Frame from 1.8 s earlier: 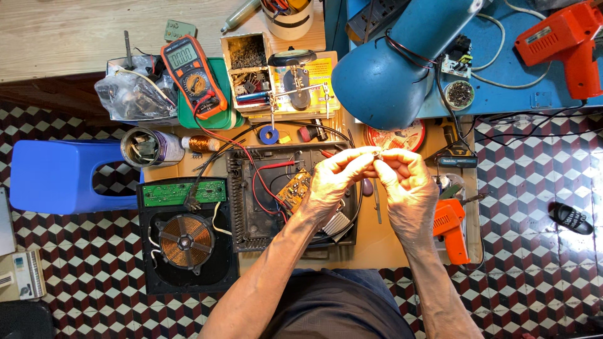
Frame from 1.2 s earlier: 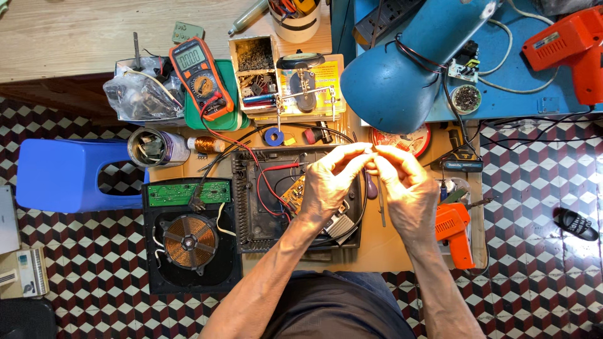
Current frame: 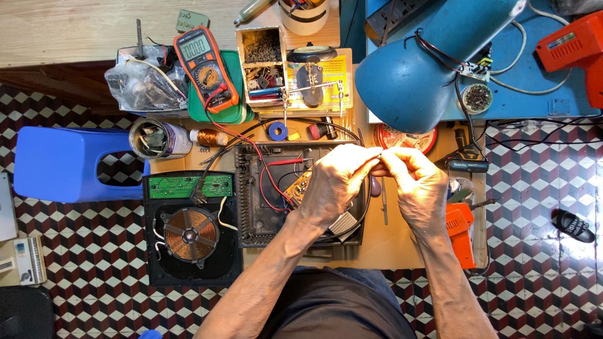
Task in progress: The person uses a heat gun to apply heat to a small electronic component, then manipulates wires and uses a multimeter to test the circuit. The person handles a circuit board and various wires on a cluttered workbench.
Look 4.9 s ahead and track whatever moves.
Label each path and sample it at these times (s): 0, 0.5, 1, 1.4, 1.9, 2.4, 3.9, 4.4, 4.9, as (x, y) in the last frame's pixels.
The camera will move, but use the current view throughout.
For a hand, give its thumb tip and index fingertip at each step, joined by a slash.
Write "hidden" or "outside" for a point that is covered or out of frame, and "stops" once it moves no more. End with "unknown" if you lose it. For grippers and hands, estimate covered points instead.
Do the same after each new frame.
small electronic component: (381, 154) (381, 155) (381, 156) (381, 153) (383, 146) (388, 144) (370, 134) (366, 127) (365, 127)
orange soldering gun: (458, 225) (458, 225) (458, 225) (458, 225) (458, 225) (458, 225) (503, 222) (453, 187) (455, 188)
left hand: (372, 165)/(379, 151) (373, 166)/(379, 152) (375, 165)/(381, 150) (374, 164)/(380, 153) (376, 156)/(376, 144) (380, 155)/(381, 141) (357, 136)/(364, 130) (361, 136)/(360, 128) (359, 136)/(359, 128)
right hand: (389, 157)/(382, 154) (389, 158)/(383, 155) (390, 158)/(384, 154) (386, 158)/(381, 152) (391, 150)/(383, 147) (396, 147)/(389, 143) (449, 215)/(461, 194) (405, 195)/(405, 190) (406, 194)/(408, 187)

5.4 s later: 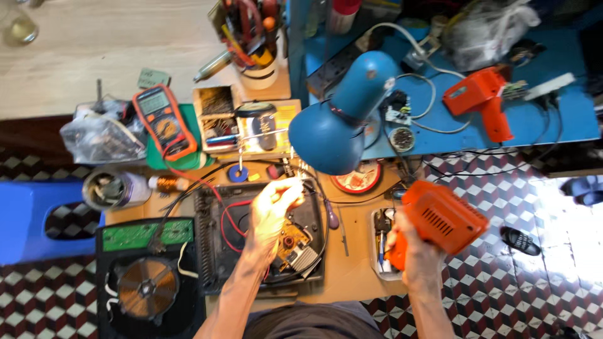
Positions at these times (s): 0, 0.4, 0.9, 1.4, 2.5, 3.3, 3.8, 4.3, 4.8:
small electronic component: (302, 183) (313, 197) (317, 195) (322, 194) (321, 201) (309, 177) (309, 168) stops
orange soldering gun: (439, 218) (451, 178) (444, 173) (448, 184) (461, 184) (439, 212) (398, 218) (398, 215) (409, 217)
left hand: (295, 190)/(298, 183) (310, 202)/(310, 197) (312, 200)/(313, 196) (317, 199)/(319, 194) (318, 205)/(320, 199) (303, 185)/(304, 177) (303, 177)/(303, 165) (305, 178)/(307, 167) (305, 178)/(308, 167)
right hand: (400, 216)/(404, 210) (416, 178)/(421, 178) (411, 175)/(415, 176) (412, 185)/(416, 184) (422, 179)/(423, 184) (395, 217)/(397, 204) (359, 228)/(361, 219) (365, 225)/(360, 214) (372, 227)/(368, 214)

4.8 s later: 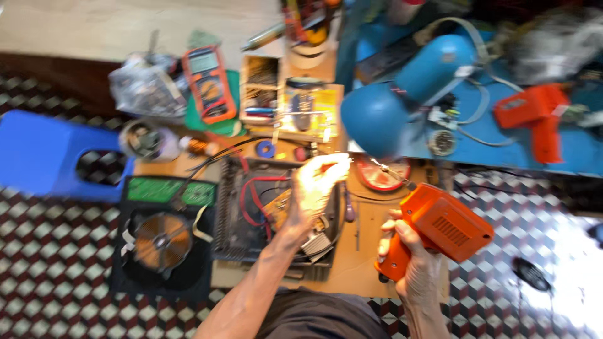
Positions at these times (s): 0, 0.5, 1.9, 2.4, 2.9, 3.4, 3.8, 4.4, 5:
small electronic component: (351, 159) (341, 174) (339, 173) (345, 172) (343, 174) (340, 177) (342, 179) (340, 184) (337, 182)
orange soldering gun: (444, 224) (489, 193) (489, 199) (445, 216) (473, 217) (497, 193) (501, 192) (479, 188) (441, 213)
left hand: (342, 166)/(346, 156) (335, 180)/(336, 171) (334, 179)/(335, 170) (340, 179)/(342, 170) (337, 180)/(339, 172) (335, 183)/(336, 176) (337, 183)/(338, 176) (335, 185)/(337, 177) (331, 187)/(333, 180)
right hand: (401, 227)/(396, 215) (449, 187)/(450, 189) (447, 194)/(446, 197) (420, 225)/(405, 220) (438, 215)/(430, 210) (453, 190)/(455, 192) (456, 186)/(459, 187) (446, 184)/(450, 185) (426, 217)/(410, 215)

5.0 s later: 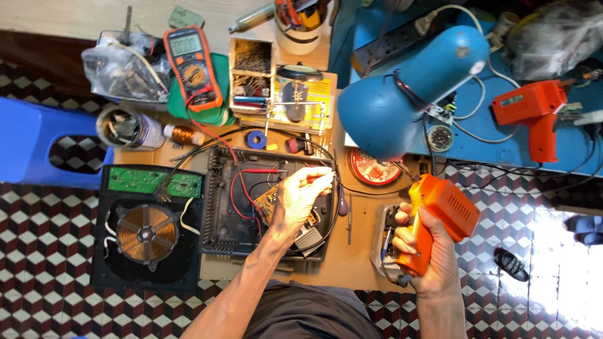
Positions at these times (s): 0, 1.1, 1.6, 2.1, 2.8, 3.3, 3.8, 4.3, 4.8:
small electronic component: (334, 173) (339, 162) (339, 162) (339, 162) (333, 169) (342, 212) (314, 197) (295, 171) (321, 212)
orange soldering gun: (441, 209) (418, 215) (418, 213) (417, 214) (441, 250) (422, 249) (403, 243) stops
left hand: (327, 179)/(329, 171) (334, 170)/(335, 161) (334, 170)/(336, 161) (334, 170)/(335, 161) (328, 176)/(330, 169) (336, 216)/(339, 212) (309, 206)/(307, 196) (246, 162)/(242, 151) (198, 101)/(201, 99)
right hand: (424, 211)/(407, 209) (379, 223)/(374, 214) (379, 222)/(374, 213) (378, 223)/(377, 210) (434, 252)/(458, 250) (422, 266)/(438, 265) (328, 201)/(320, 193) (313, 175)/(310, 173) (334, 215)/(336, 208)

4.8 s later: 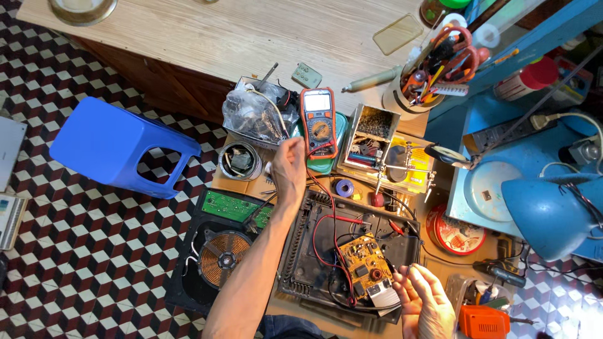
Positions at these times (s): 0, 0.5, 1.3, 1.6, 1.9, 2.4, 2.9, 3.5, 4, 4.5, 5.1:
small electronic component: (400, 269) (404, 282) (386, 269) (382, 263) (389, 263) (385, 265) (351, 271) hidden hidden hidden hidden
red and black multimeter test leads: (334, 226) (334, 226) (334, 226) (334, 226) (334, 226) (334, 226) (333, 268) (340, 263) (341, 242) (348, 277) (365, 315)
orange multimeter's rotary dial: (319, 130) (319, 130) (306, 126) (304, 124) (302, 120) (314, 132) stops
left hand: (305, 147)/(304, 144) (306, 147)/(304, 142) (308, 127)/(300, 133) (306, 125)/(306, 131) (302, 120)/(299, 127) (345, 223)/(343, 218) (320, 264)/(323, 260) (323, 263)/(330, 264) (293, 234)/(301, 233) outside outside/(327, 325)
right hand: (417, 277)/(416, 268) (414, 287)/(409, 279) (396, 274)/(389, 268) (393, 267)/(385, 260) (400, 268)/(393, 260) (396, 271)/(392, 266) (352, 279)/(350, 276) (363, 294)/(356, 284) (422, 276)/(401, 260) (413, 270)/(361, 269) outside/(478, 338)

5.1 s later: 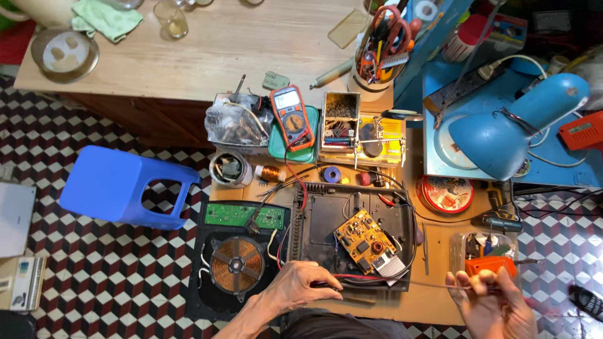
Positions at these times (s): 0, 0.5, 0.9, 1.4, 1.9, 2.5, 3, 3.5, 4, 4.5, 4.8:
small electronic component: hidden hidden (405, 199) (414, 199) (410, 203) (407, 208) (405, 207) (405, 210) stops
red and black multimeter test leads: (377, 280) (427, 287) (418, 210) (436, 216) (421, 226) (417, 228) (416, 228) (416, 230) (412, 230) stops
left hand: (339, 298)/(338, 286) (384, 219)/(387, 210) (396, 198)/(400, 188) (406, 207)/(406, 195) (401, 208)/(404, 196) (399, 208)/(399, 197) (393, 208)/(396, 201) (395, 210)/(395, 203) stops
right hand: (506, 280)/(487, 283) (459, 244)/(452, 235) (436, 214)/(421, 207) (435, 216)/(422, 205) (427, 218)/(413, 210) (420, 220)/(409, 210) (422, 222)/(409, 213) (422, 221)/(410, 215) (420, 221)/(405, 214) stops

